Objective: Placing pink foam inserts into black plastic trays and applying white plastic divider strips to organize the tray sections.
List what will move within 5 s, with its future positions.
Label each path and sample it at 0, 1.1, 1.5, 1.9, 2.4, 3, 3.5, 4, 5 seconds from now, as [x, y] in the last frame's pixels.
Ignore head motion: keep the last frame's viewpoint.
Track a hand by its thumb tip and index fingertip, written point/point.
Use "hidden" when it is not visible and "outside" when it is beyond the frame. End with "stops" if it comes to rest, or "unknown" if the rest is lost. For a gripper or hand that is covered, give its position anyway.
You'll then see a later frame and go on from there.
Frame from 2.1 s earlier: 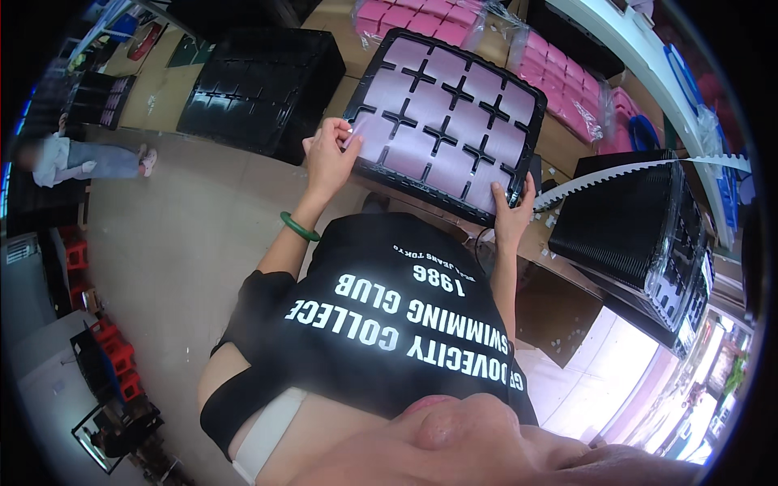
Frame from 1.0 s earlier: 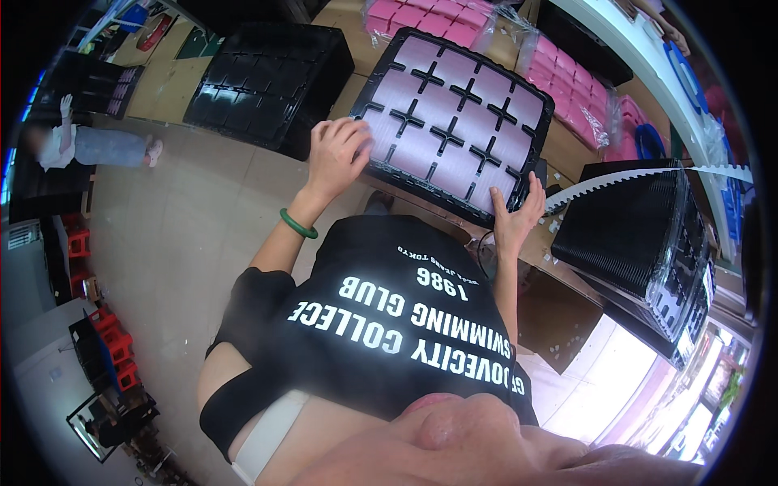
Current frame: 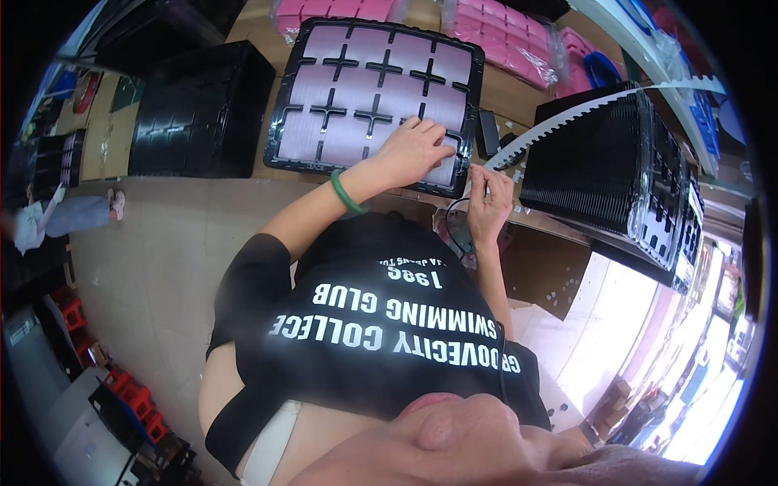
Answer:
pink foam insert sheet: [377, 98] [403, 114] [417, 108] [434, 115] stops
left hand: [439, 162]/[444, 155] [459, 179]/[472, 174] [456, 204]/[465, 192] [414, 141]/[419, 119] [413, 95]/[408, 72] [383, 74]/[384, 60] [365, 60]/[351, 30] [377, 60]/[358, 37] [358, 163]/[322, 127]
right hand: [474, 174]/[474, 172] [485, 192]/[487, 193] [479, 192]/[482, 185] [489, 148]/[493, 144] [495, 108]/[496, 105] [496, 100]/[497, 95] [500, 91]/[509, 78] [497, 93]/[506, 81] [473, 202]/[518, 159]

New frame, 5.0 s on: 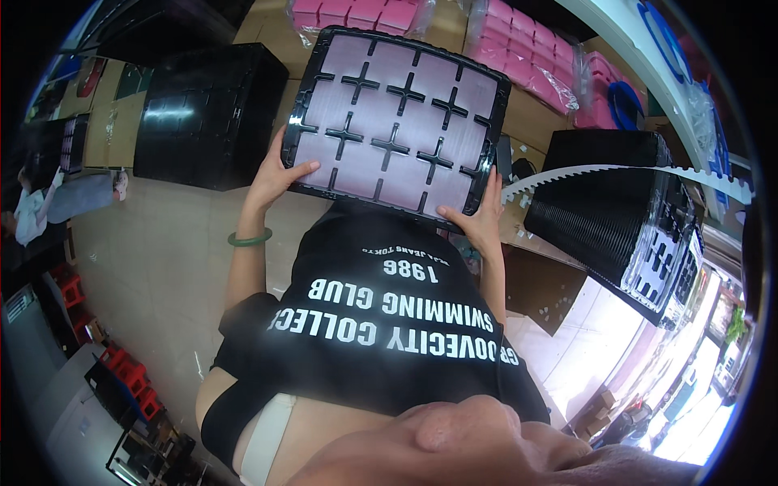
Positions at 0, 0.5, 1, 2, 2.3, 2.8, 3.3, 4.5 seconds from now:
black plastic tray: [396, 123] [396, 123] [398, 122] [498, 219] [532, 269] [513, 478] hidden hidden
pink foam insert sheet: [396, 122] [396, 122] [399, 119] [496, 213] [530, 261] [511, 476] hidden hidden
white notched strip: [620, 168] [620, 168] [620, 168] [620, 168] [620, 168] [620, 168] [620, 168] [639, 292]
left hand: [319, 166]/[291, 126] [319, 168]/[290, 132] [340, 72]/[315, 56] [403, 182]/[397, 181] [444, 219]/[453, 209] [485, 482]/[490, 478] [413, 232]/[408, 228] [579, 326]/[582, 316]
right hand: [439, 210]/[495, 168] [438, 205]/[501, 161] [481, 119]/[522, 102] [551, 231]/[561, 217] [565, 270]/[578, 256] [567, 294]/[575, 282] [577, 307]/[584, 295] [601, 300]/[600, 296]

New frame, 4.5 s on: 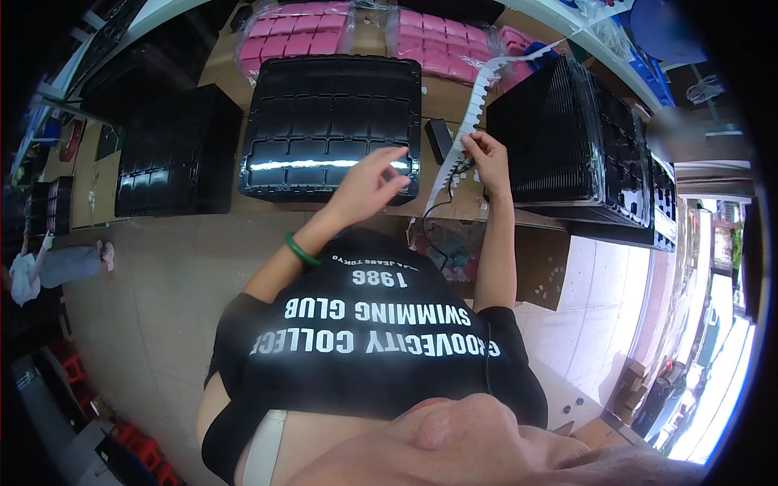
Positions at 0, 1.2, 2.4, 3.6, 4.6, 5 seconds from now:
white notched strip: [496, 66] [451, 56] [445, 49] [514, 159] [536, 152] [567, 152]
small white tape tab: hidden [392, 153] [418, 167] hidden hidden hidden
left hand: [403, 175]/[405, 158] [357, 194]/[363, 190] [356, 173]/[365, 171] [409, 216]/[417, 211] [449, 217]/[453, 207] [486, 221]/[490, 212]
right hand: [463, 142]/[462, 140] [396, 152]/[398, 149] [427, 168]/[429, 166] [372, 165]/[374, 162] [482, 197]/[483, 197] [521, 234]/[519, 230]

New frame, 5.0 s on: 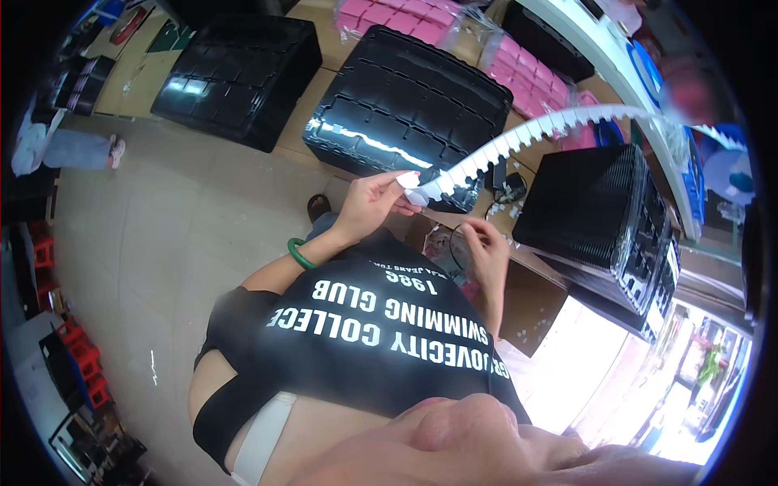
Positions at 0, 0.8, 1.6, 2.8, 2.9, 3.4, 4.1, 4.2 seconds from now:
white notched strip: [547, 124] [616, 204] [629, 245] [631, 238] [633, 235] [638, 226] [637, 253] [637, 247]
small white tape tab: hidden [550, 172] [572, 191] [573, 191] hidden hidden hidden hidden
left hand: [404, 185]/[418, 178] [525, 269]/[530, 269] [550, 271]/[551, 274] [554, 266]/[555, 269] [555, 267]/[556, 267] [562, 254]/[564, 250] [557, 267]/[562, 264] [559, 273]/[562, 272]
right hand: [462, 226]/[462, 221] [557, 178]/[558, 176] [575, 192]/[575, 189] [574, 194]/[575, 193] [575, 195]/[575, 194] [573, 311]/[574, 308] [573, 264]/[575, 260] [573, 253]/[574, 250]

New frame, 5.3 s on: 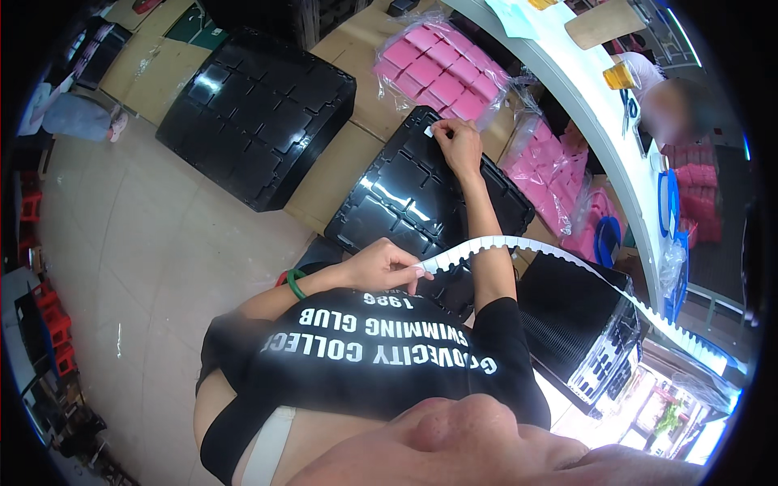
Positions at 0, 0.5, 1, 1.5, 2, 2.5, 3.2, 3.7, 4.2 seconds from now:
white notched strip: [559, 253] [570, 278] [575, 315] [588, 337] [608, 335] [612, 356] [600, 431] stops
pink foam insert sheet: hidden hidden hidden hidden hidden hidden [550, 248] [549, 273] [578, 317]
small white tape tab: [429, 130] [451, 160] [467, 188] hidden hidden hidden hidden hidden hidden
left hand: [421, 273]/[414, 287] [443, 308]/[443, 316] [459, 327]/[464, 324] [476, 376]/[479, 369] [502, 414]/[500, 410] [535, 407]/[547, 385] [533, 270]/[531, 256] [543, 279]/[554, 256] [555, 292]/[566, 285]
right hand: [436, 130]/[438, 127] [458, 157]/[462, 153] [476, 192]/[477, 188] [484, 216]/[484, 211] [545, 361]/[546, 356] [558, 418]/[561, 412] [534, 268]/[540, 258] [564, 278]/[562, 272] [589, 323]/[590, 317]

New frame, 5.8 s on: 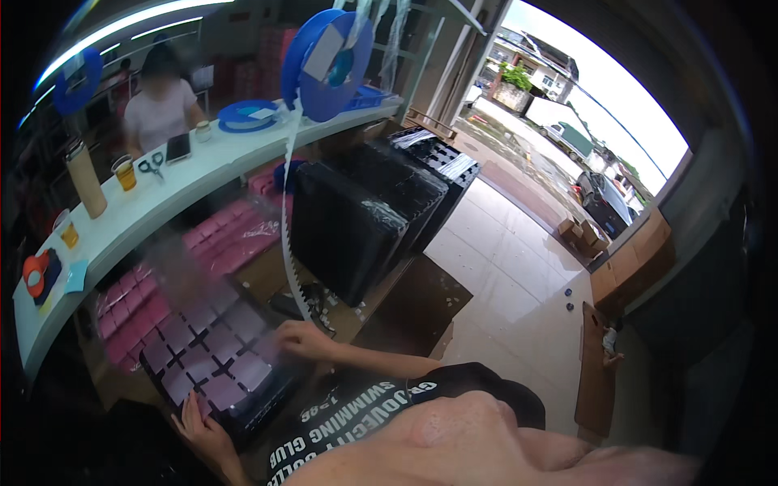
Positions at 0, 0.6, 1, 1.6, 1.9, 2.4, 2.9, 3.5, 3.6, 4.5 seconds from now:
pink foam insert sheet: [213, 350] [236, 341] [280, 321] [291, 312] [301, 302] [297, 249] [314, 264] [338, 266] stops
left hand: [204, 419]/[192, 394] [238, 408]/[231, 389] [272, 386]/[265, 364] [278, 374]/[272, 356] [285, 364]/[280, 347] [250, 296]/[251, 275] [297, 331]/[295, 316] [318, 328]/[315, 315] [318, 328]/[315, 316] [324, 343]/[319, 332]
right hand: [285, 345]/[278, 344] [308, 324]/[299, 324] [341, 314]/[334, 314] [343, 301]/[337, 299] [347, 293]/[341, 291] [338, 216]/[332, 212] [360, 259]/[354, 258] [375, 267]/[370, 265] [375, 267]/[369, 265] [383, 268]/[377, 267]

